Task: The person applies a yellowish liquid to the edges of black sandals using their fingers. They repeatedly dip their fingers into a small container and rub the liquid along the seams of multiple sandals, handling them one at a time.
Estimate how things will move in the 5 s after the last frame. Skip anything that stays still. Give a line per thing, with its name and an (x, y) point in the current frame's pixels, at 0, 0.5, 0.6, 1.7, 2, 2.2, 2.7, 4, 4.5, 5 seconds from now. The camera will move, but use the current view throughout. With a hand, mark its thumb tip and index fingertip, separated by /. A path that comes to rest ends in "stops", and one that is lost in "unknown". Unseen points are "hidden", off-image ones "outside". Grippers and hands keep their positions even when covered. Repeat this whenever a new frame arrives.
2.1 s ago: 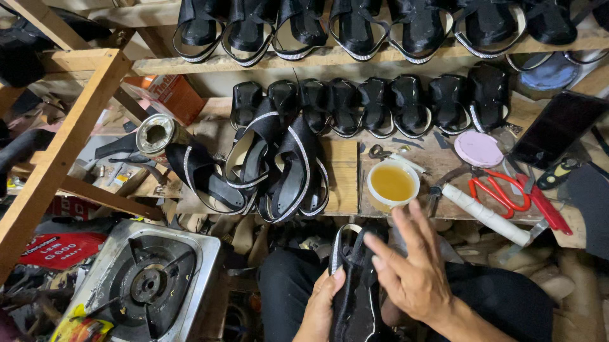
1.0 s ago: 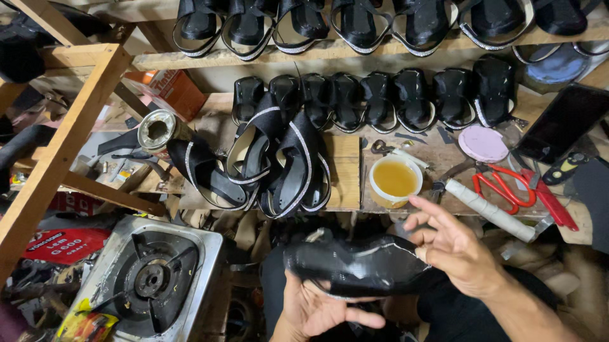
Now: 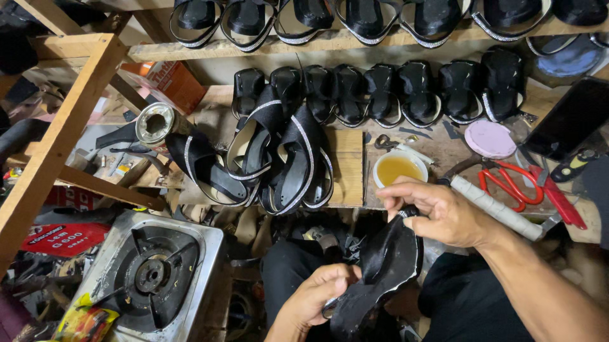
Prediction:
black slingback sandal with rhinestone trim: (379, 271) (363, 255) (363, 254) (361, 242) (361, 242) (361, 242) (364, 244) (348, 234) (353, 230) (359, 229)
left hand: (343, 278)/(346, 291) (335, 264)/(337, 271) (334, 264)/(336, 271) (336, 257)/(340, 263) (339, 257)/(342, 263) (340, 258)/(342, 264) (347, 261)/(350, 268) (320, 246)/(335, 243) (325, 245)/(334, 251) (333, 249)/(342, 251)
right hand: (407, 227)/(380, 196) (394, 202)/(401, 174) (393, 204)/(399, 180) (372, 279)/(364, 239) (371, 280)/(360, 252) (373, 279)/(362, 254) (374, 279)/(368, 255) (393, 204)/(403, 177) (371, 272)/(358, 241) (365, 279)/(357, 252)

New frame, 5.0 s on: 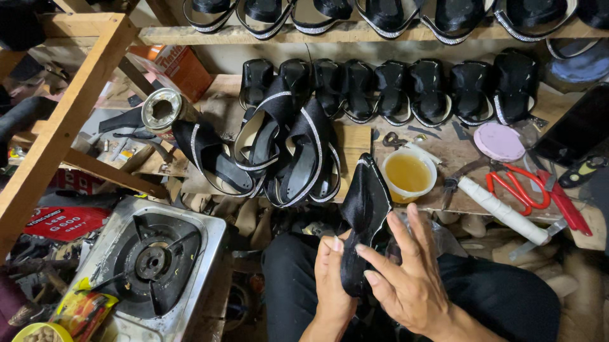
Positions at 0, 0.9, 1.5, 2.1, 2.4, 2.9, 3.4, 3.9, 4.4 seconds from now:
black slingback sandal with rhinestone trim: (364, 225) (361, 222) (361, 221) (346, 216) (349, 215) (362, 219) (365, 222) (352, 224) (352, 231)
left hand: (337, 244)/(345, 247) (333, 236)/(349, 242) (331, 235)/(346, 240) (325, 232)/(326, 236) (325, 229)/(331, 233) (338, 233)/(344, 240) (337, 237)/(346, 236) (328, 232)/(346, 231) (328, 238)/(341, 234)
right hand: (369, 275)/(362, 248) (362, 276)/(356, 247) (365, 277)/(355, 252) (396, 203)/(407, 180) (401, 210)/(401, 206) (358, 291)/(343, 271) (367, 290)/(352, 271) (393, 206)/(408, 174) (402, 192)/(407, 181)

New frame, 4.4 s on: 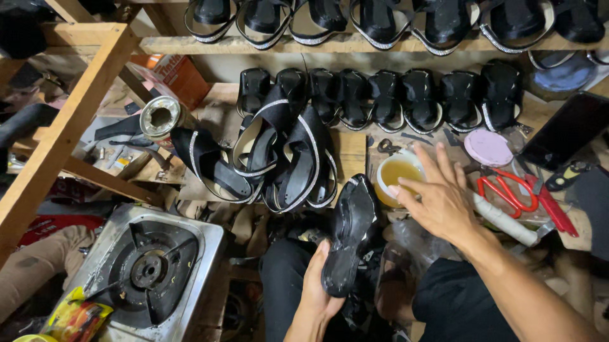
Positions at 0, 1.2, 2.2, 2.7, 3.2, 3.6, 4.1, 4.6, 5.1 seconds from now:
black slingback sandal with rhinestone trim: (349, 236) (355, 250) (361, 252) (359, 250) (359, 242) (364, 242) (354, 242) (375, 259) (410, 287)
left hand: (326, 243)/(338, 239) (326, 256)/(335, 266) (332, 259)/(337, 268) (329, 252)/(335, 267) (328, 251)/(348, 249) (338, 254)/(352, 257) (335, 256)/(343, 260) (365, 284)/(369, 292) (329, 250)/(338, 242)
right hand: (397, 197)/(402, 186) (367, 276)/(359, 250) (390, 237)/(384, 207) (383, 245)/(376, 222) (361, 298)/(352, 268) (368, 287)/(363, 265) (394, 279)/(385, 250) (412, 326)/(403, 276) (433, 321)/(434, 277)

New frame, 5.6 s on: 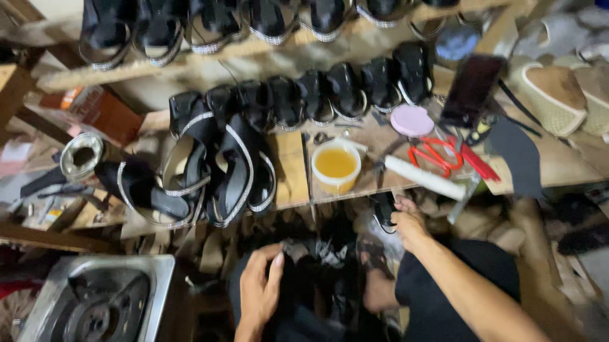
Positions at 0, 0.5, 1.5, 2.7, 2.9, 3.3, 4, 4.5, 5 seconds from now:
black slingback sandal with rhinestone trim: (188, 152) (188, 152) (188, 152) (280, 213) (300, 229) (296, 245) (302, 258) (304, 270) (315, 284)
left hand: (279, 257)/(279, 250) (281, 255)/(281, 252) (273, 259)/(274, 258) (275, 214)/(272, 199) (276, 229)/(288, 208) (303, 236)/(288, 209) (284, 245)/(291, 222) (282, 248)/(300, 224) (296, 248)/(317, 222)
right hand: (385, 207)/(391, 180) (365, 159)/(372, 149) (344, 194)/(354, 182) (302, 221)/(312, 169) (300, 231)/(317, 175) (318, 258)/(311, 205) (329, 186)/(338, 162) (345, 190)/(351, 189) (340, 286)/(320, 251)

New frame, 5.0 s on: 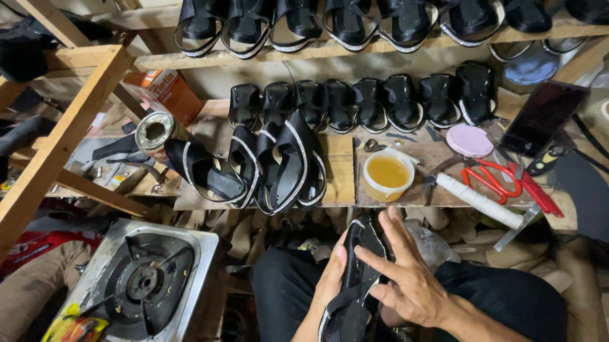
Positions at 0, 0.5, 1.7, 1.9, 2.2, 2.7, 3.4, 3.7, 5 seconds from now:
black slingback sandal with rhinestone trim: (357, 283) (358, 287) (354, 292) (345, 280) (341, 280) (351, 275) (354, 278) (347, 279) (363, 286)
left hand: (338, 246)/(360, 225) (340, 252)/(356, 228) (338, 251)/(350, 232) (328, 252)/(335, 229) (321, 249)/(340, 232) (328, 239)/(353, 226) (331, 243)/(356, 233) (323, 248)/(347, 235) (339, 268)/(355, 243)
right hand: (377, 290)/(360, 253) (373, 303)/(361, 282) (378, 291)/(370, 273) (383, 223)/(389, 206) (381, 201)/(391, 179) (378, 297)/(363, 267) (368, 305)/(355, 284) (373, 284)/(364, 263) (377, 273)/(365, 236)

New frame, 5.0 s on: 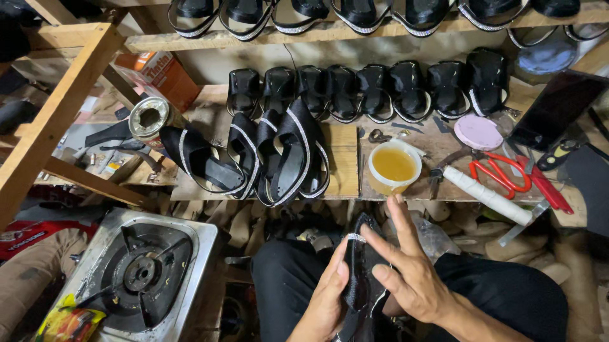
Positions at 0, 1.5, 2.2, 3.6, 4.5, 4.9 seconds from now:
black slingback sandal with rhinestone trim: (364, 280) (367, 289) (339, 256) (347, 278) (359, 286) (359, 288)
left hand: (341, 263)/(357, 237) (349, 278)/(365, 248) (307, 244)/(320, 215) (324, 245)/(360, 258) (340, 254)/(360, 251) (343, 258)/(362, 253)
right hand: (380, 269)/(369, 231) (388, 262)/(377, 239) (391, 275)/(378, 241) (389, 187)/(396, 159) (374, 275)/(368, 238) (380, 271)/(367, 252)

